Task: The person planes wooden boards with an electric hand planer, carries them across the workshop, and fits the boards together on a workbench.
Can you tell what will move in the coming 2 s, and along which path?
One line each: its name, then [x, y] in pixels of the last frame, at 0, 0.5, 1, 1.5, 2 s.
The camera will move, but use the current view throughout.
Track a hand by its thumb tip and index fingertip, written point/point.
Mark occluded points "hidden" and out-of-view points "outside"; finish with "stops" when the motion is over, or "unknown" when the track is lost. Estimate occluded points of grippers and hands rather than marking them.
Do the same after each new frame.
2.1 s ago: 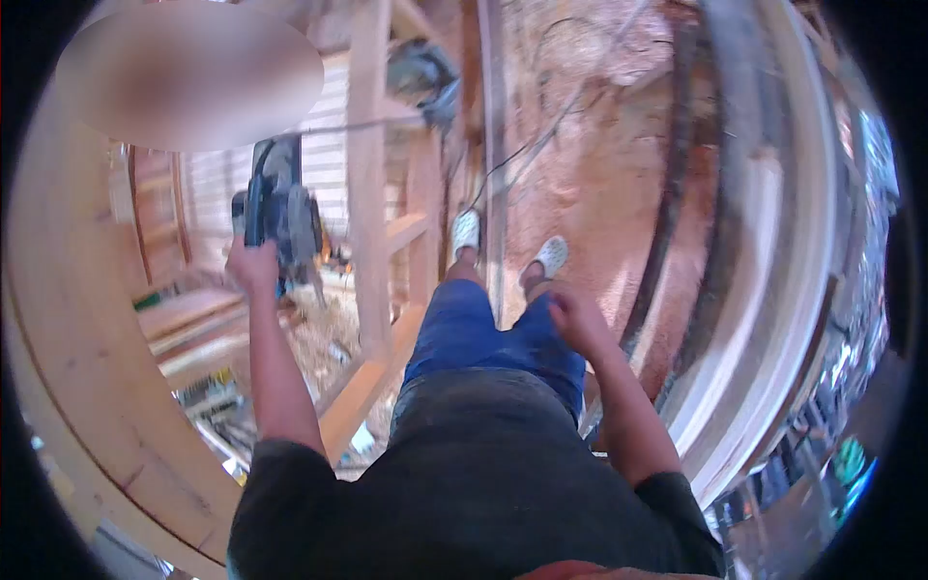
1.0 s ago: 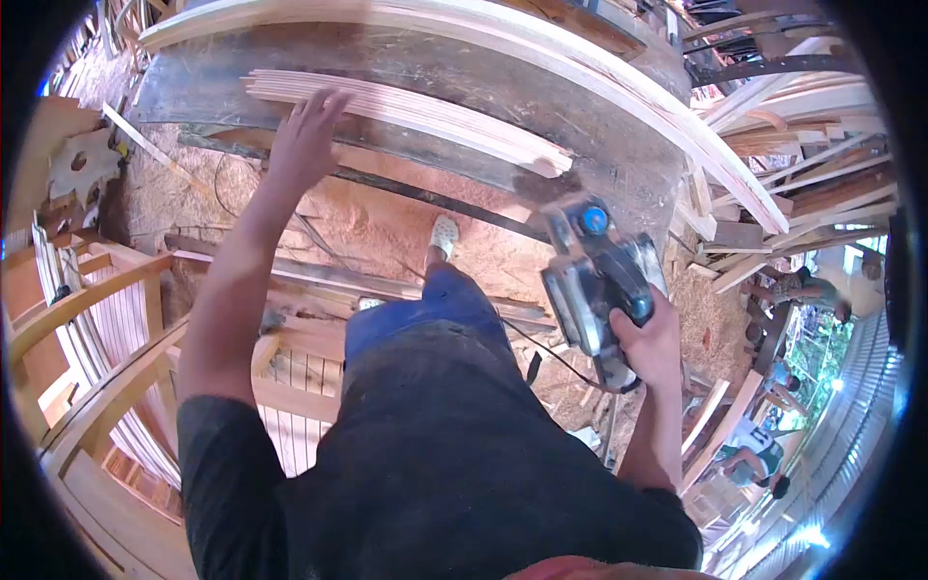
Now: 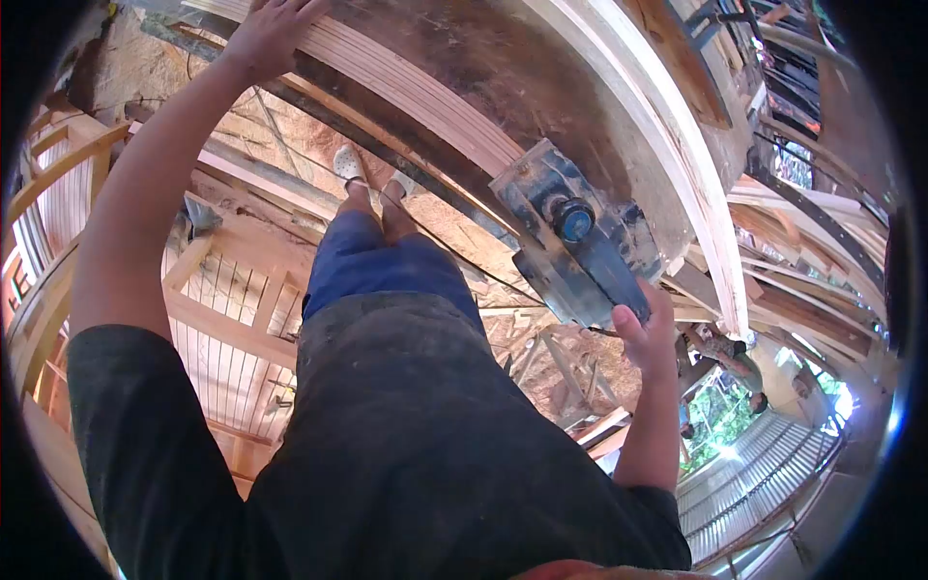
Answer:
electric hand planer: [583, 244] [552, 196] [493, 136] [413, 83] [377, 86]
bundle of thin wooden slats: [389, 75] [369, 70] [350, 50] [302, 24] [304, 31]
left hand: [282, 46]/[318, 4] [298, 58]/[317, 10] [301, 47]/[316, 10] [284, 37]/[313, 3] outside
right hand: [613, 311]/[617, 300] [581, 264]/[600, 247] [513, 205]/[553, 177] [422, 135]/[484, 118] [387, 136]/[432, 122]

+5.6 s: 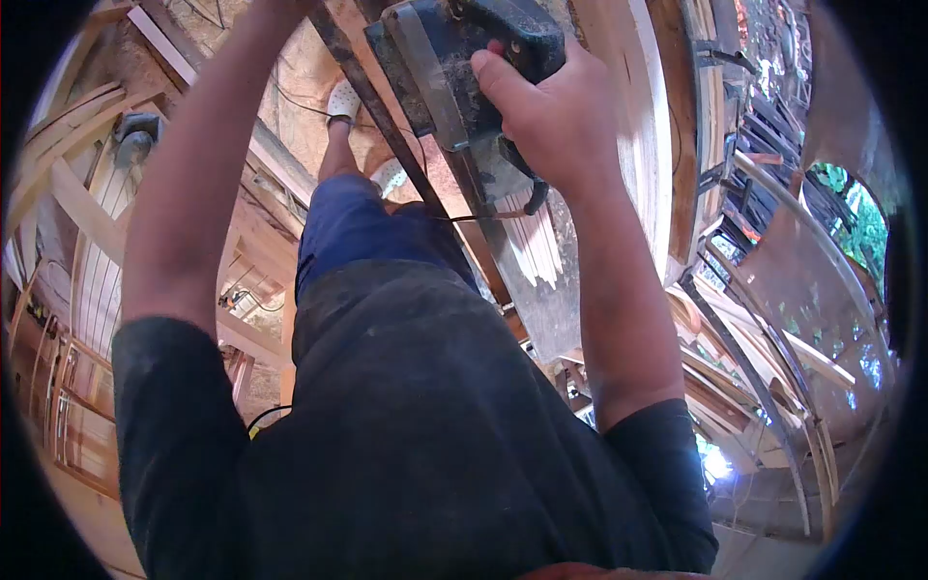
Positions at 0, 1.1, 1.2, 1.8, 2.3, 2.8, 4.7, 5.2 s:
electric hand planer: hidden outside outside [606, 130] [591, 337] [570, 324] [528, 176] [473, 42]
bundle of thin wooden slats: hidden [493, 133] [486, 116] [445, 18] [496, 140] [492, 145] [435, 11] outside

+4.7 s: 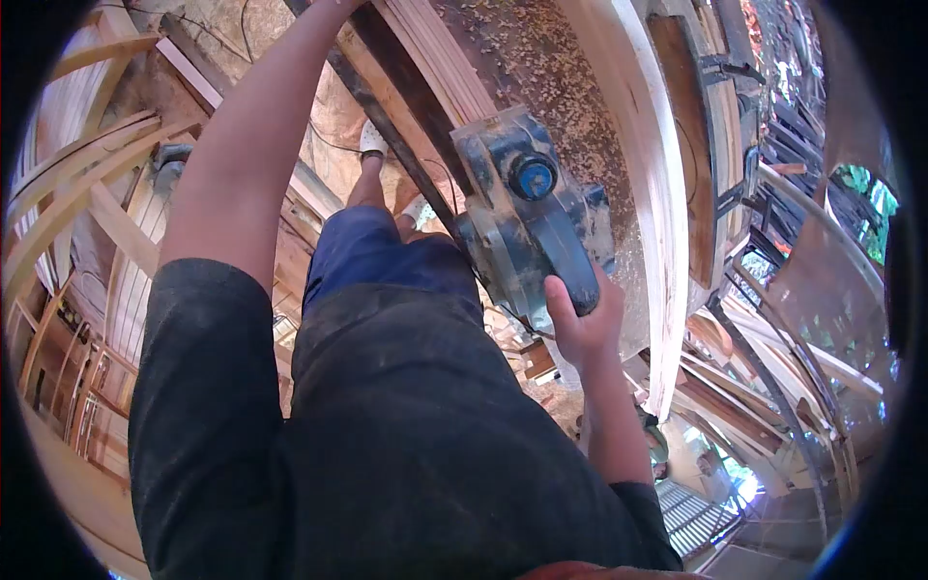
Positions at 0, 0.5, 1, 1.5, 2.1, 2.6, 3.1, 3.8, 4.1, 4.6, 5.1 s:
electric hand planer: [534, 220] [482, 118] [489, 105] [562, 219] [476, 111] [464, 71] [462, 65] [562, 65] [515, 91] [497, 115] [481, 111]
bundle of thin wooden slats: [442, 61] [398, 5] outside [446, 74] outside [538, 262] [506, 188] [456, 78] [431, 47] [415, 9] outside
left hand: outside outside outside outside outside outside [561, 284]/[573, 276] [565, 278]/[574, 270] [565, 286]/[574, 279] [573, 284]/[580, 277] [567, 273]/[573, 266]
right hand: [542, 280]/[560, 275] [469, 140]/[499, 150] [490, 110]/[518, 124] [577, 277]/[584, 275] [457, 130]/[490, 137] [438, 57]/[481, 72] [439, 57]/[479, 70] [582, 62]/[595, 104] [522, 105]/[548, 123] [491, 142]/[519, 145] [466, 121]/[496, 127]

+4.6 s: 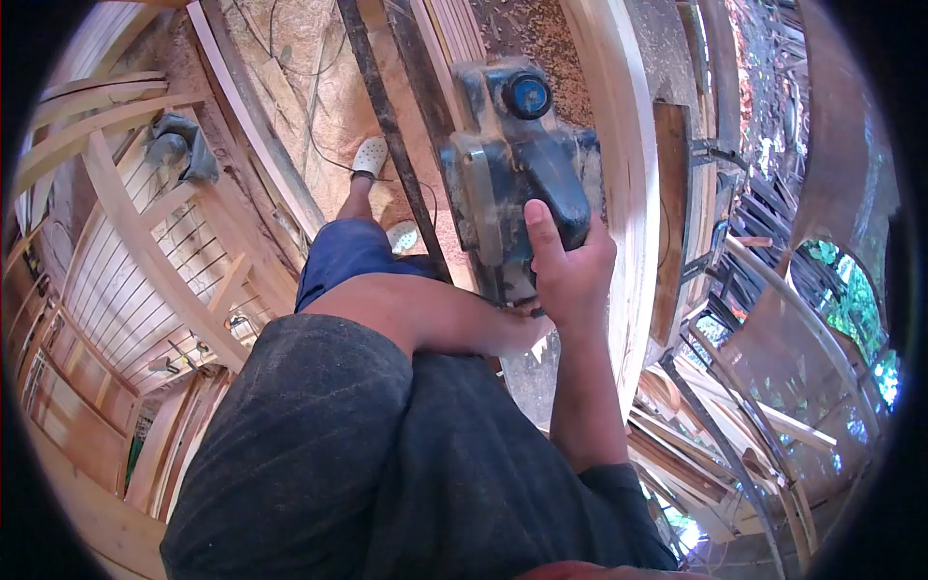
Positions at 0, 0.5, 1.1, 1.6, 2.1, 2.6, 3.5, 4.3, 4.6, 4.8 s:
electric hand planer: [519, 174] [506, 148] outside outside [614, 404] [583, 426] [583, 382] [619, 423] [619, 423] [575, 372]
bundle of thin wooden slats: [455, 51] [448, 39] [511, 247] [505, 202] [515, 208] [607, 249] [507, 188] [491, 181] [440, 140] [446, 149]
left hand: [544, 330]/[551, 325] [541, 319]/[547, 314] [535, 327]/[538, 323] [548, 319]/[551, 317] [490, 242]/[552, 240] [545, 229]/[581, 200] [454, 46]/[527, 70] [498, 54]/[420, 10] [461, 58]/[418, 19] [455, 52]/[412, 6]
right hand: [531, 205]/[543, 208] [515, 183]/[530, 190] outside outside [624, 420]/[615, 421] [574, 427]/[573, 423] [579, 396]/[599, 387] [519, 294]/[534, 281] [626, 405]/[638, 400] [599, 395]/[577, 387]

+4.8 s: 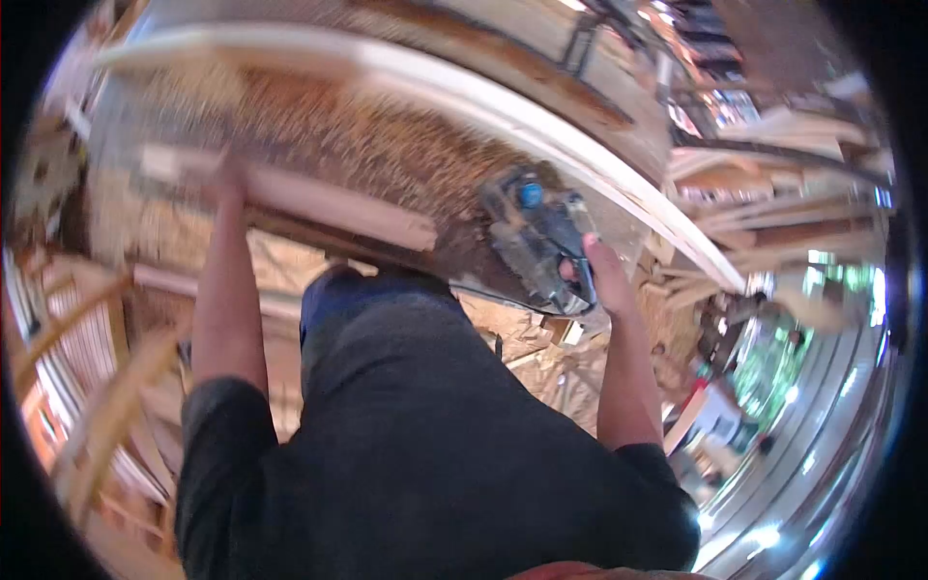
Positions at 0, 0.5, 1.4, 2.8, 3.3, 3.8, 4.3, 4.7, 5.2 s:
electric hand planer: [539, 239] [498, 267] [387, 234] hidden hidden [170, 213] [171, 200] [134, 194] [114, 190]
bundle of thin wooden slats: [297, 196] [319, 190] [300, 190] hidden hidden [247, 242] [183, 144] [390, 192] [334, 159]
right hand: [583, 237]/[569, 249] [541, 302]/[548, 297] [407, 268]/[435, 252] unknown

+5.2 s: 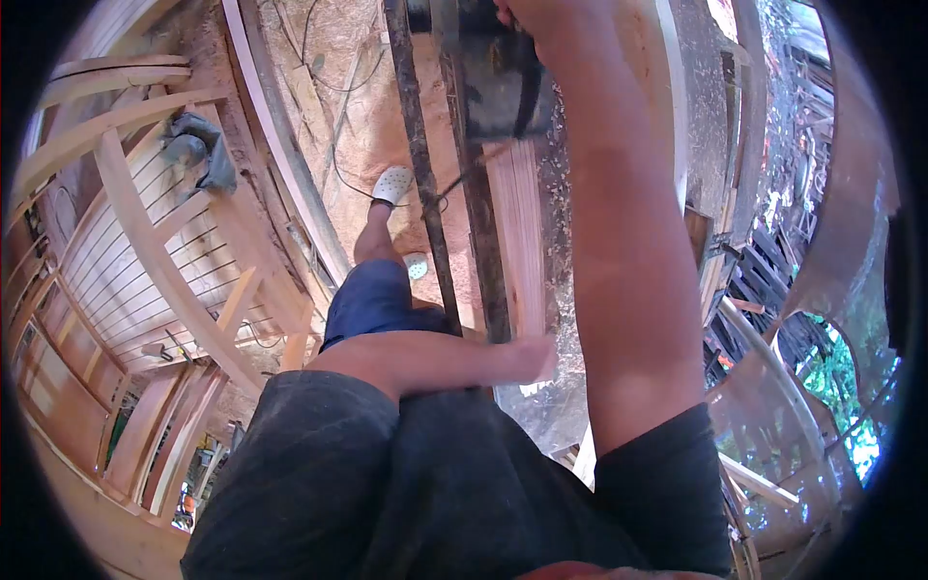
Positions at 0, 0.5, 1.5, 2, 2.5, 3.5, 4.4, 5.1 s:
electric hand planer: [496, 51] [593, 278] [549, 471] [548, 445] [546, 432] [542, 422] [545, 428] [555, 392]
bundle of thin wooden slats: [518, 217] [507, 137] [522, 272] [526, 286] [519, 264] [521, 264] [520, 266] [517, 236]
left hand: [536, 366]/[530, 365] [501, 426]/[507, 417] [487, 243]/[538, 240] [489, 245]/[552, 238] [510, 176]/[534, 175] [498, 180]/[527, 175] [505, 179]/[526, 173] [500, 177]/[527, 167]
right hand: outside [611, 319]/[623, 297] [551, 493]/[557, 488] [543, 476]/[551, 469] [541, 468]/[550, 460] [541, 460]/[552, 445] [542, 467]/[550, 452] [550, 437]/[562, 418]

